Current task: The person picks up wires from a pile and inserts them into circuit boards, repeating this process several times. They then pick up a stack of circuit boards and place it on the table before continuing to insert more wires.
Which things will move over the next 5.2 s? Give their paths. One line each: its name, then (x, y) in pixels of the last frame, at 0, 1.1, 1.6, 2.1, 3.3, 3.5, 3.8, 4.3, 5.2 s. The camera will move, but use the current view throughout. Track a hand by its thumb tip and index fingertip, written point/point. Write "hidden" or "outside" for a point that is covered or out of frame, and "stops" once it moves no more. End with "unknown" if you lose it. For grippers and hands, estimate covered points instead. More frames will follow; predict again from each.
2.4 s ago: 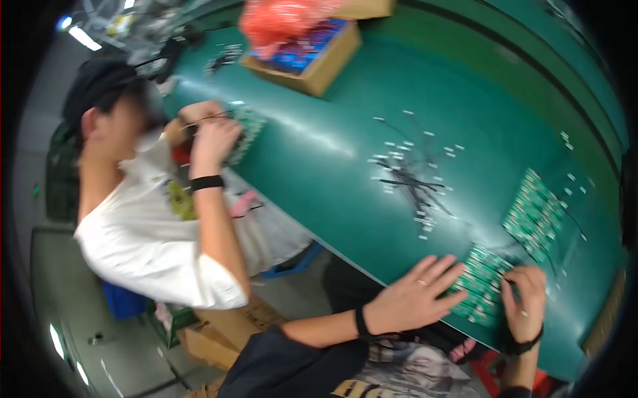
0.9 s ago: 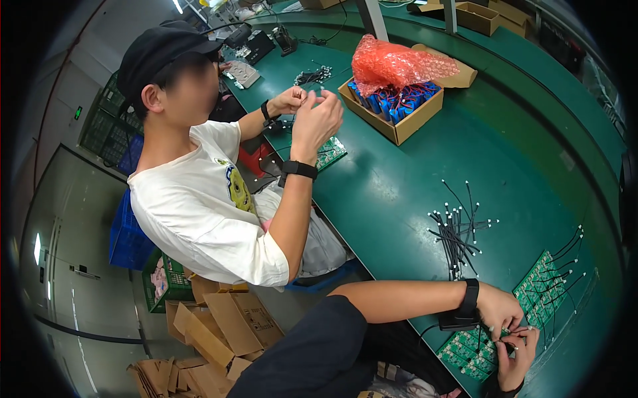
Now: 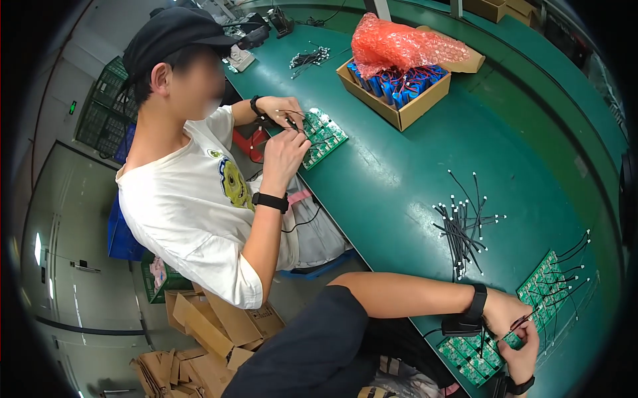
black wire with white connector: (516, 326) (520, 333) (520, 338) (520, 344) (532, 326) stops
black wire with white connector: hidden hidden hidden hidden hidden hidden (449, 233) (439, 230) (484, 368)
left hand: (490, 341)/(513, 327) (493, 344)/(511, 329) (499, 344)/(513, 326) (500, 345)/(511, 327) (511, 311)/(519, 298) (452, 245)/(461, 233) (427, 244)/(434, 234) (420, 226)/(421, 219) (456, 360)/(456, 354)
right hand: (501, 345)/(514, 328) (500, 352)/(510, 332) (499, 351)/(510, 331) (498, 350)/(508, 329) (501, 349)/(515, 332) (503, 343)/(518, 328) (504, 343)/(518, 330) (507, 351)/(521, 337) (458, 360)/(464, 354)

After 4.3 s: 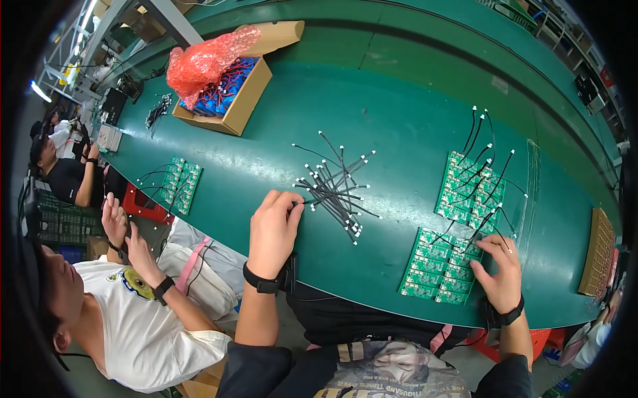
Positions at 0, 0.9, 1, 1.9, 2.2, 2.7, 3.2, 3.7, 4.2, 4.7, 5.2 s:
black wire with white connector: (321, 200) (455, 299) (457, 297) (445, 299) (442, 297) (439, 296) (436, 293) (434, 291) (463, 290) (459, 298) (472, 298)
left hand: (300, 207)/(297, 201) (416, 308)/(413, 303) (416, 305)/(413, 300) (402, 303)/(400, 295) (392, 298)/(389, 293) (387, 293)/(384, 289) (381, 294)/(380, 290) (390, 297)/(390, 293) (406, 302)/(407, 296) (411, 301)/(412, 293) (428, 302)/(428, 294)
right hand: (476, 266)/(481, 246) (423, 304)/(425, 297) (424, 303)/(426, 298) (440, 302)/(442, 301) (450, 297)/(451, 297) (450, 291)/(448, 292) (439, 299)/(434, 294) (456, 293)/(450, 291) (437, 301)/(431, 290) (430, 304)/(427, 295) (437, 301)/(436, 294)

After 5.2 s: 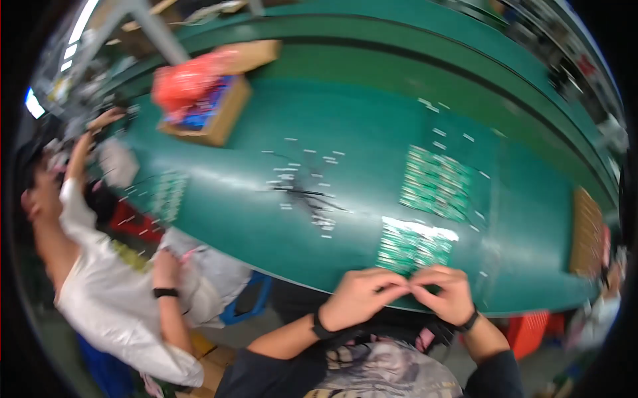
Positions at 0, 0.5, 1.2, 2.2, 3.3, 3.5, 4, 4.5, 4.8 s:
black wire with white connector: (447, 286) (440, 287) (468, 247) (444, 248) (424, 259) (423, 261) (434, 257) (430, 251) (430, 251)
left hand: (402, 293)/(401, 285) (403, 290)/(403, 283) (393, 302)/(399, 291) (393, 305)/(413, 288) (396, 304)/(414, 289) (396, 302)/(415, 291) (403, 307)/(422, 292) (308, 249)/(317, 238) (316, 248)/(318, 238)
right hand: (412, 291)/(410, 284) (412, 289)/(412, 284) (434, 261)/(434, 256) (429, 263)/(429, 256) (434, 268)/(429, 258) (435, 269)/(428, 257) (442, 272)/(442, 255) (436, 301)/(439, 258) (437, 298)/(441, 257)

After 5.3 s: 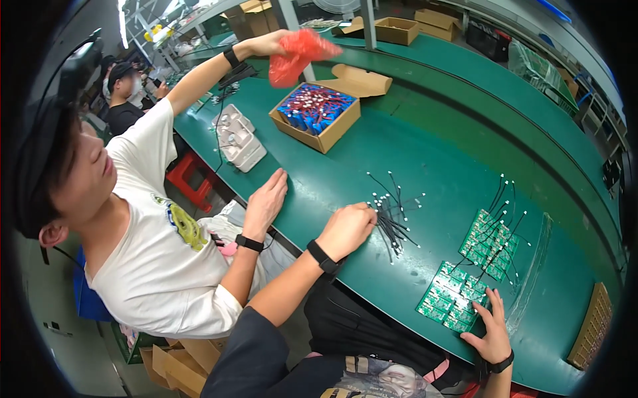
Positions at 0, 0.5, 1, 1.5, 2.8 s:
black wire with white connector: (385, 239) (385, 236) (383, 238) (388, 242) (438, 312)
left hand: (372, 223)/(371, 220) (373, 222)/(371, 221) (385, 201)/(384, 201) (394, 211)/(400, 206) (414, 330)/(418, 326)
right hand: (464, 341)/(477, 307) (472, 334)/(481, 304) (477, 324)/(482, 302) (477, 329)/(485, 304) (426, 327)/(424, 320)

